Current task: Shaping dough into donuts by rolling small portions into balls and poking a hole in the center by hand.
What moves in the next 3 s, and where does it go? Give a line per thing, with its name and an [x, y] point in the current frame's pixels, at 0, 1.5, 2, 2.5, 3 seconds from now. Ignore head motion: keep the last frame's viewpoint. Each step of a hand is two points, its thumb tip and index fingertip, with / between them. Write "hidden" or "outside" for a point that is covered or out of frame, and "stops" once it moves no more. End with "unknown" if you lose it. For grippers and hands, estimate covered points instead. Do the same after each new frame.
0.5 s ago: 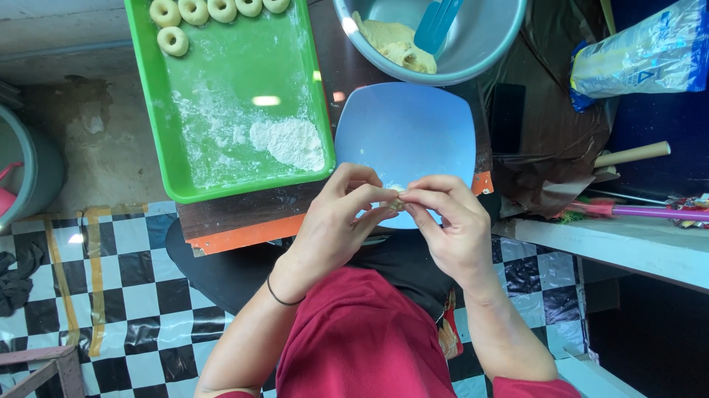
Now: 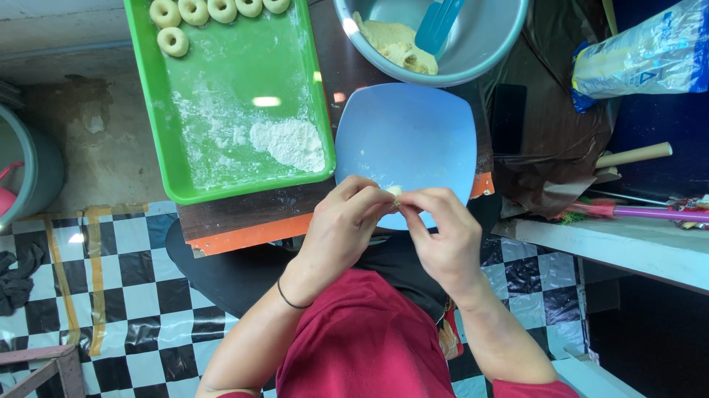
small piece of dough: [395, 197] [413, 202] [409, 202] stops
left hand: [389, 203]/[397, 197] [406, 206]/[408, 193] [399, 205]/[398, 190] [408, 206]/[406, 184] [404, 189]/[404, 185]
right hand: [401, 206]/[400, 190] [402, 216]/[419, 192] [404, 216]/[416, 190] [406, 214]/[419, 188] [405, 208]/[410, 186]

